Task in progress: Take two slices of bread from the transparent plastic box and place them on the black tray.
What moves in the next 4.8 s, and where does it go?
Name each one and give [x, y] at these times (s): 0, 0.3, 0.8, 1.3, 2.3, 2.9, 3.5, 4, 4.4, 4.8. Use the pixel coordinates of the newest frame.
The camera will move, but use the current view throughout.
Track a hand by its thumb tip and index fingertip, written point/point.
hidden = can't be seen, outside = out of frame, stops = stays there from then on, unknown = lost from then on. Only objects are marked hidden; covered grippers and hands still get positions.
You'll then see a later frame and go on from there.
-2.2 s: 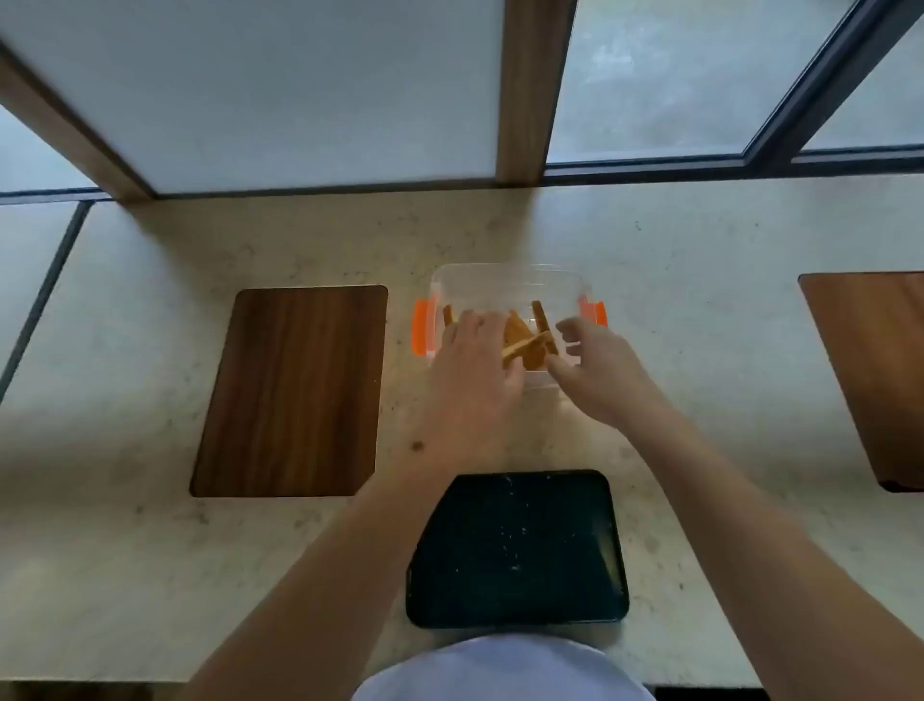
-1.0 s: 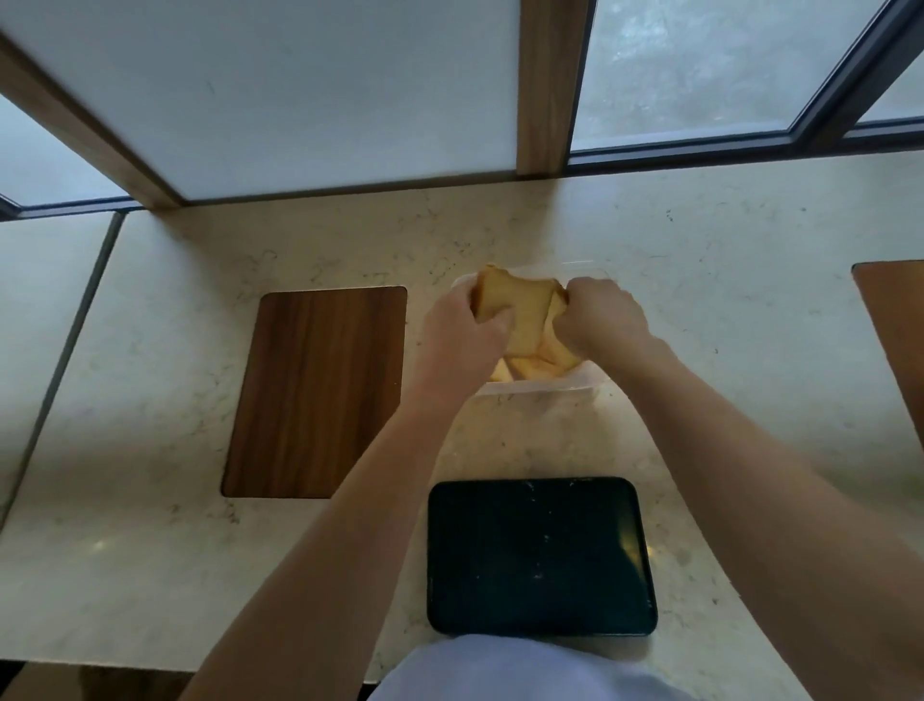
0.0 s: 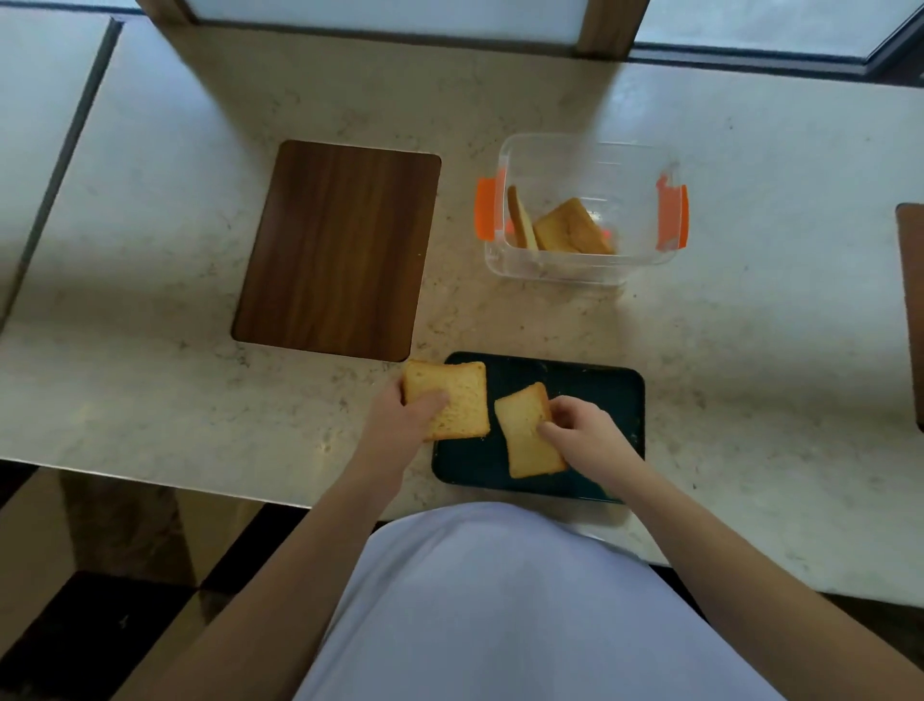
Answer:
porous bread slice: [528, 431] [502, 389] [490, 393] [490, 390] [484, 381] stops
yellow bread slice: [448, 399] [422, 391] [415, 393] [409, 406] [482, 428] [480, 437] [494, 399] [480, 454] stops
left hand: [446, 389]/[435, 376] [421, 381]/[412, 373] [415, 384]/[405, 378] [409, 396]/[399, 388] [475, 424]/[465, 403] [474, 438]/[483, 416] [468, 402]/[472, 393] [454, 443]/[446, 438] [455, 437]/[441, 443] [453, 429]/[448, 438]
right hand: [536, 423]/[532, 414] [514, 403]/[510, 381] [481, 418]/[486, 418] [496, 425]/[528, 382] [509, 434]/[509, 428] [502, 437]/[520, 367] [515, 407]/[510, 399] [510, 453]/[516, 449] [511, 450]/[516, 447] [514, 446]/[514, 441]

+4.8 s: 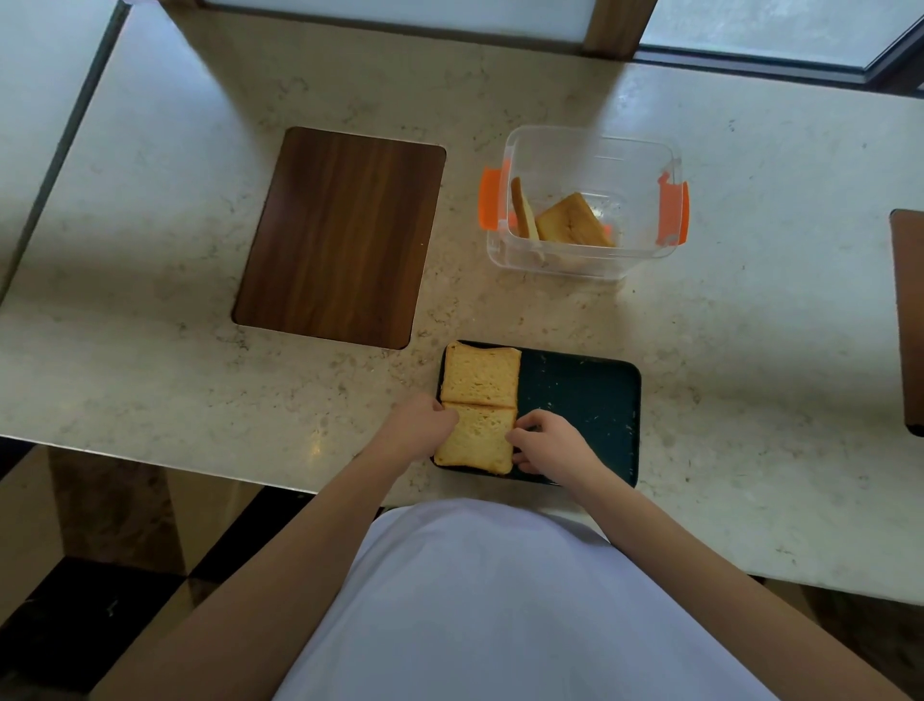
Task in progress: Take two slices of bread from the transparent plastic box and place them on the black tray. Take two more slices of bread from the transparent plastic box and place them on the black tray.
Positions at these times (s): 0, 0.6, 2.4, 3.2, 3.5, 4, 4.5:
brown bread heel slice: [573, 223] [573, 223] [598, 211] [590, 424] [606, 406] [601, 394] [604, 389]
pale bread slice: [524, 211] [524, 211] [556, 214] [482, 400] [491, 402] [509, 401] [506, 415]
left hand: [451, 415]/[446, 423] [451, 408]/[449, 382] [541, 194]/[535, 205] [475, 412]/[465, 389] [484, 411]/[471, 386] [502, 405]/[489, 380] [500, 418]/[486, 391]
right hand: [510, 433]/[511, 429] [509, 428]/[518, 409] [606, 194]/[616, 205] [594, 435]/[593, 424] [602, 420]/[605, 412] [595, 412]/[597, 418] [603, 415]/[606, 416]

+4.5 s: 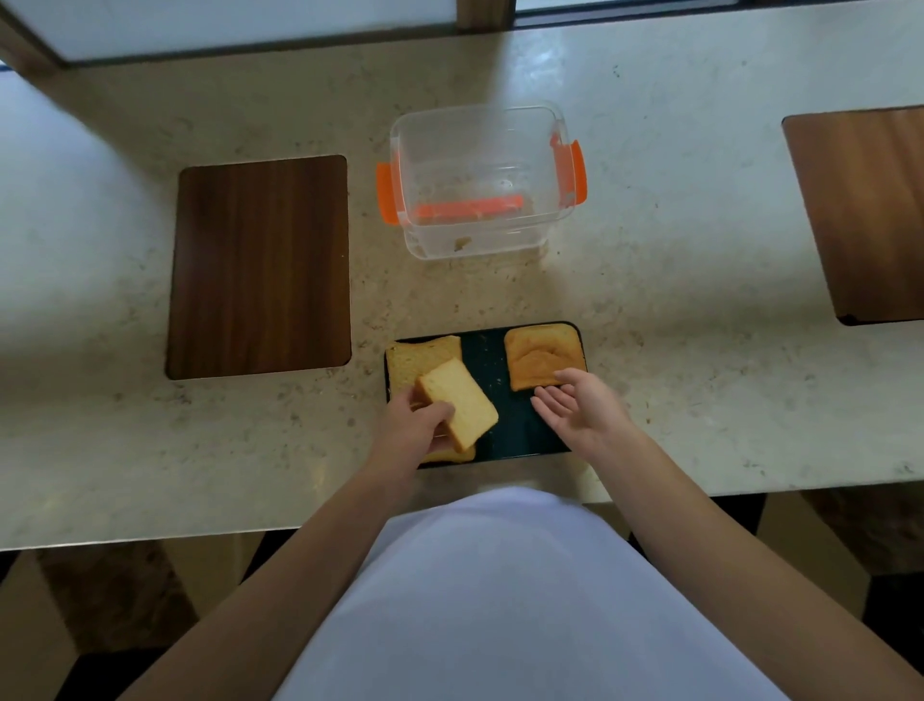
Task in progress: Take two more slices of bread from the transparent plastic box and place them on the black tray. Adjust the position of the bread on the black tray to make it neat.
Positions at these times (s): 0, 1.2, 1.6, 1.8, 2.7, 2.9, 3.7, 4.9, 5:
porous bread slice: [419, 360] [419, 360] [419, 360] [419, 360] [419, 360] [425, 369] [438, 366] stops
pale bread slice: [458, 403] [561, 413] [566, 412] [567, 412] [495, 417] stops
left hand: [449, 408]/[433, 385] [513, 406]/[516, 379] [511, 422]/[513, 387] [506, 422]/[510, 385] [382, 386]/[390, 378] [390, 379]/[395, 366] [414, 361]/[408, 349] [413, 376]/[401, 366] [414, 384]/[397, 375]
right hand: [549, 379]/[557, 380] [576, 398]/[575, 389] [587, 396]/[586, 384] [586, 403]/[587, 389] [480, 383]/[468, 376] [471, 373]/[464, 369] [471, 369]/[470, 358] [468, 382]/[472, 366] [468, 386]/[479, 368]

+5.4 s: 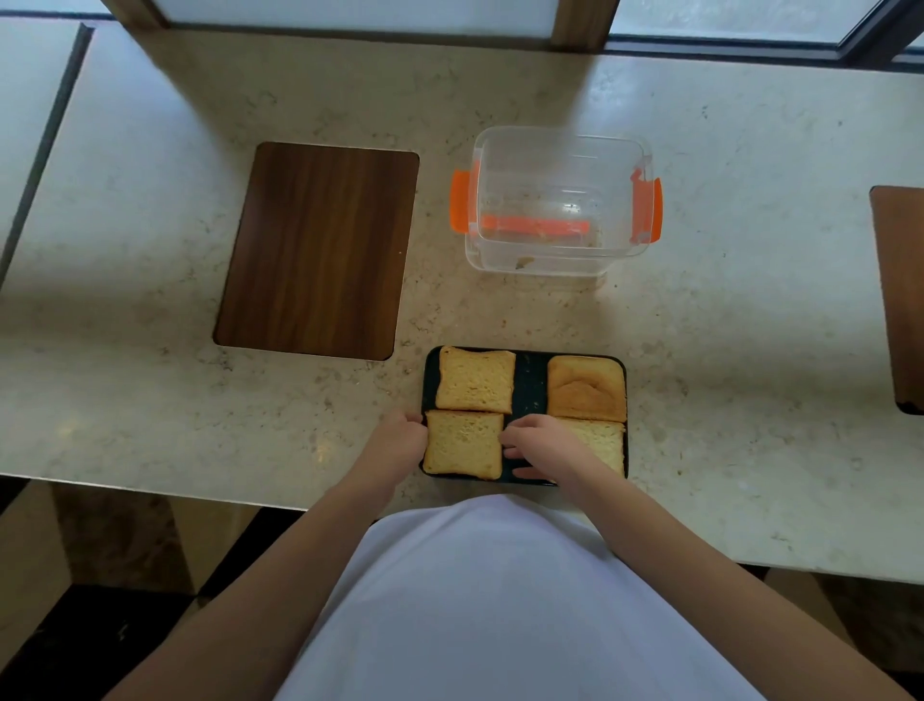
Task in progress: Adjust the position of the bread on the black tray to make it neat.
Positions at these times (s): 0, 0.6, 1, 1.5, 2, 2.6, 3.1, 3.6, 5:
porous bread slice: [475, 380] [475, 380] [475, 380] [482, 380] [482, 380] [480, 380] [498, 380] stops
yellow bread slice: [463, 444] [479, 445] stops
left hand: [416, 438]/[424, 428] [438, 433]/[442, 426] [433, 411]/[430, 398] [435, 411]/[456, 414] [440, 408]/[456, 417] [447, 402]/[457, 408] [500, 378]/[483, 340] [569, 415]/[551, 391] [537, 443]/[541, 446]
right hand: [502, 432]/[503, 427] [515, 432]/[514, 429] [520, 408]/[526, 395] [516, 403]/[518, 391] [512, 405]/[512, 397] [512, 403]/[512, 395] [566, 386]/[562, 376] [624, 413]/[619, 407] [610, 437]/[613, 441]

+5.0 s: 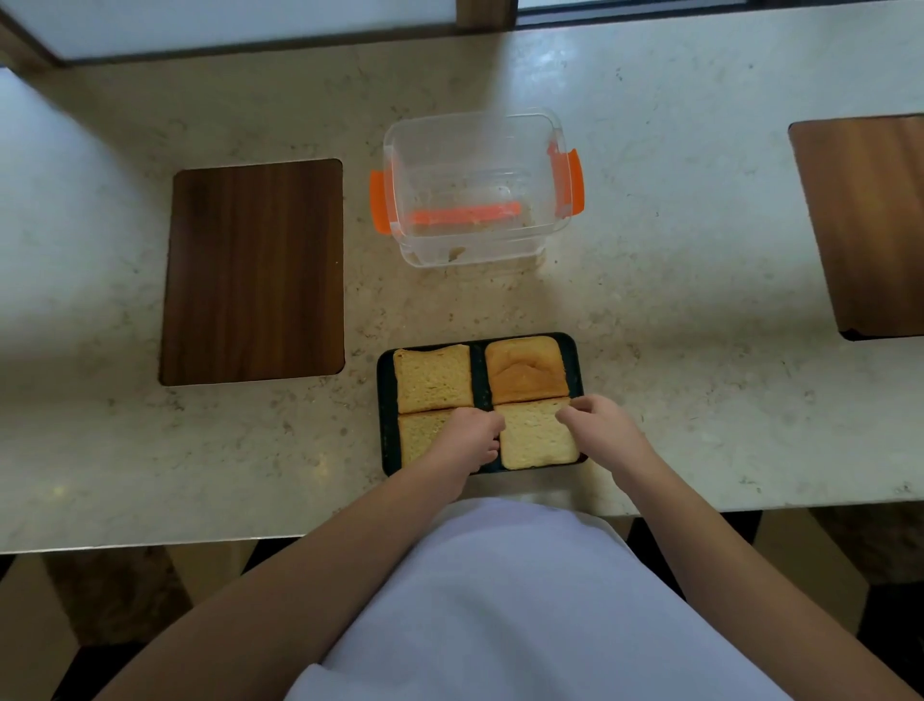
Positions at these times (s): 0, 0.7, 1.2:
left hand: [497, 431]/[501, 432] [492, 408]/[504, 405] [491, 407]/[493, 400]
right hand: [564, 412]/[572, 416] [577, 400]/[565, 380] [579, 402]/[564, 379]

